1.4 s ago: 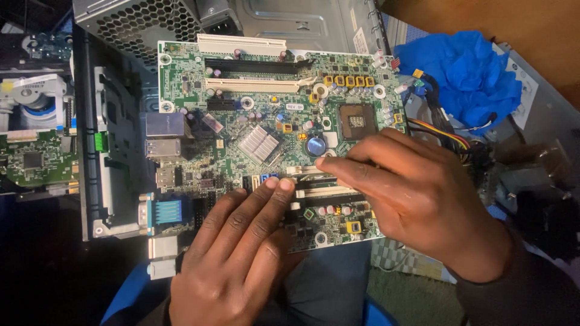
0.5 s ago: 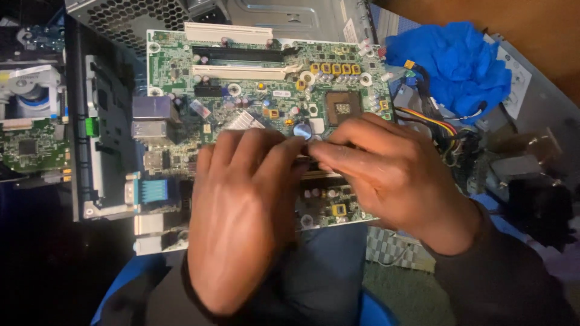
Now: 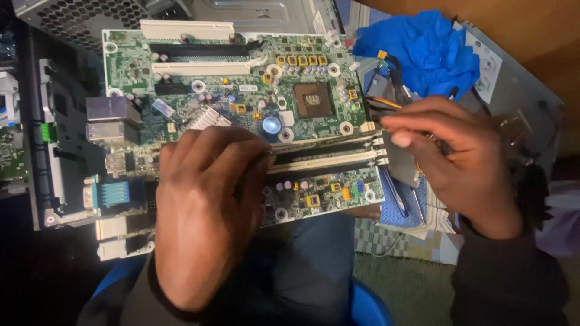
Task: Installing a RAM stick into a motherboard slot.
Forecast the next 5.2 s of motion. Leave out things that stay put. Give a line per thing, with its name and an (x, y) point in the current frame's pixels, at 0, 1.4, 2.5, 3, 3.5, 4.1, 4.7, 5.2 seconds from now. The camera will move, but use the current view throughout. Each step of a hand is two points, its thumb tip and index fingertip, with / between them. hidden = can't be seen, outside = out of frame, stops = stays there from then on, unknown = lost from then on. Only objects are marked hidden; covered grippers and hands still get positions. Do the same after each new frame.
left hand: (261, 165)/(262, 149) (273, 168)/(271, 148) (271, 173)/(266, 136) (261, 235)/(230, 173) (265, 235)/(235, 169) (268, 233)/(235, 169) (271, 231)/(235, 167) (267, 232)/(238, 158)
right hand: (402, 132)/(394, 118) (371, 155)/(359, 139) (408, 146)/(388, 132) (387, 171)/(376, 156) (367, 185)/(381, 157) (365, 185)/(381, 163) (365, 184)/(375, 164) (356, 190)/(370, 160)

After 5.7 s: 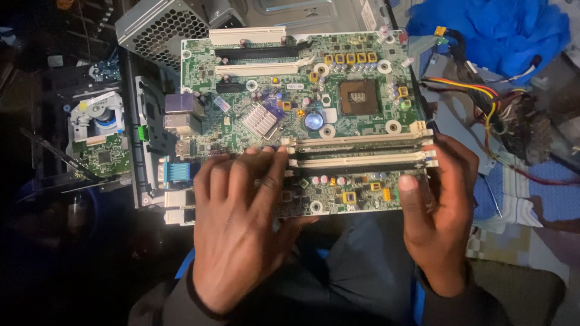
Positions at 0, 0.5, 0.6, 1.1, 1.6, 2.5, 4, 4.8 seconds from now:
dark blue toothbrush: hidden hidden hidden (460, 154) (401, 162) (394, 164) (375, 170) (448, 167)
left hand: (308, 220)/(281, 146) (308, 220)/(285, 150) (309, 219)/(284, 149) (305, 221)/(290, 144) (313, 220)/(297, 147) (308, 219)/(296, 146) (298, 218)/(281, 160) (293, 217)/(281, 159)
right hand: (406, 177)/(427, 147) (417, 175)/(438, 133) (436, 170)/(448, 129) (464, 170)/(472, 160) (440, 171)/(441, 162) (460, 161)/(452, 157) (423, 164)/(428, 153) (469, 171)/(486, 161)

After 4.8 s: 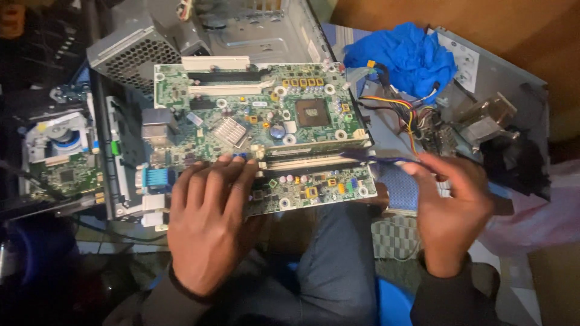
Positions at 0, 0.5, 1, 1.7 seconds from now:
dark blue toothbrush: (385, 159) (392, 146) (383, 169) (378, 168)
left hand: (264, 215)/(253, 160) (260, 208)/(256, 156) (259, 210)/(253, 156) (254, 201)/(252, 154)
right hand: (406, 170)/(417, 161) (405, 169)/(410, 157) (410, 170)/(406, 158) (481, 142)/(478, 137)

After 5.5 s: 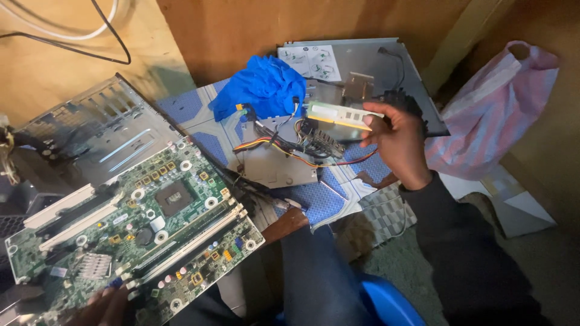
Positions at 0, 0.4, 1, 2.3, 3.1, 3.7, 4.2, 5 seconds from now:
dark blue toothbrush: (276, 202) (276, 202) (276, 202) (288, 190) (215, 286) (236, 257) (237, 285) (249, 244)
green RAM stick with white label: (344, 115) (302, 126) outside (172, 277) (151, 265) (161, 266) (178, 266) (176, 271)
right hand: (366, 118)/(361, 108) (327, 145)/(320, 138) (266, 289)/(250, 278) (303, 229)/(300, 207) (269, 288)/(250, 272) (274, 274)/(272, 270) (274, 282)/(269, 261) (285, 282)/(267, 270)

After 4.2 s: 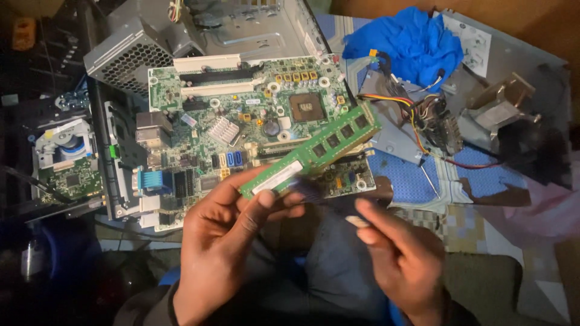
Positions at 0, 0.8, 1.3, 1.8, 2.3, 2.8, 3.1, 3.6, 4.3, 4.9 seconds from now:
dark blue toothbrush: (332, 204) (360, 173) (341, 184) (372, 181) (348, 181) (373, 162) (362, 185) (338, 206) (361, 174) (348, 181)
green RAM stick with white label: (310, 155) (316, 155) (307, 157) (314, 163) (320, 172) (303, 155) (318, 159) (326, 165) (306, 162) (303, 157)
left hand: (263, 195)/(276, 168) (268, 200)/(280, 157) (257, 194)/(276, 157) (257, 198)/(277, 166) (267, 202)/(306, 186) (267, 194)/(292, 174) (270, 198)/(297, 180) (280, 211)/(309, 181) (283, 204)/(284, 166) (275, 208)/(280, 167)
right hand: (373, 219)/(375, 197) (377, 225)/(375, 204) (372, 221)/(371, 197) (388, 221)/(400, 197) (363, 219)/(369, 192) (388, 213)/(384, 186) (388, 215)/(382, 198) (389, 222)/(379, 202) (393, 211)/(387, 188) (385, 222)/(376, 200)

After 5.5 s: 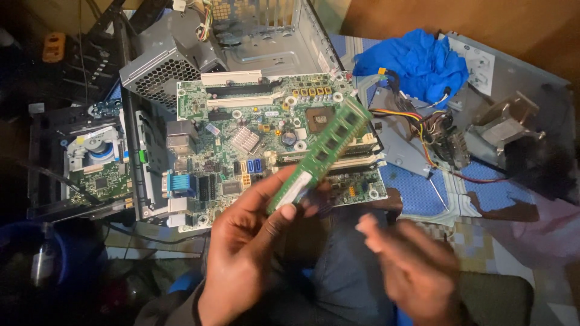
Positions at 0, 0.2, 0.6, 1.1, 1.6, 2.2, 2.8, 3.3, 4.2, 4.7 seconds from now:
dark blue toothbrush: (343, 210) (374, 176) (345, 202) (394, 167) (385, 173) (337, 200) (385, 174) (404, 157) (397, 177) hidden
green RAM stick with white label: (320, 157) (323, 163) (323, 165) (326, 169) (329, 173) (327, 166) (323, 161) (315, 164) (341, 170) (342, 182)
left hand: (289, 207)/(294, 169) (295, 209)/(303, 171) (292, 209)/(300, 174) (299, 209)/(309, 174) (296, 208)/(304, 184) (290, 204)/(300, 179) (284, 200)/(294, 175) (268, 187)/(273, 171) (279, 190)/(285, 174) (287, 196)/(295, 184)
right hand: (383, 234)/(374, 209) (401, 220)/(393, 192) (384, 228)/(378, 205) (408, 212)/(407, 186) (407, 208)/(410, 181) (378, 228)/(370, 202) (415, 205)/(420, 185) (409, 171)/(418, 163) (418, 172)/(421, 161) (396, 179)/(403, 170)

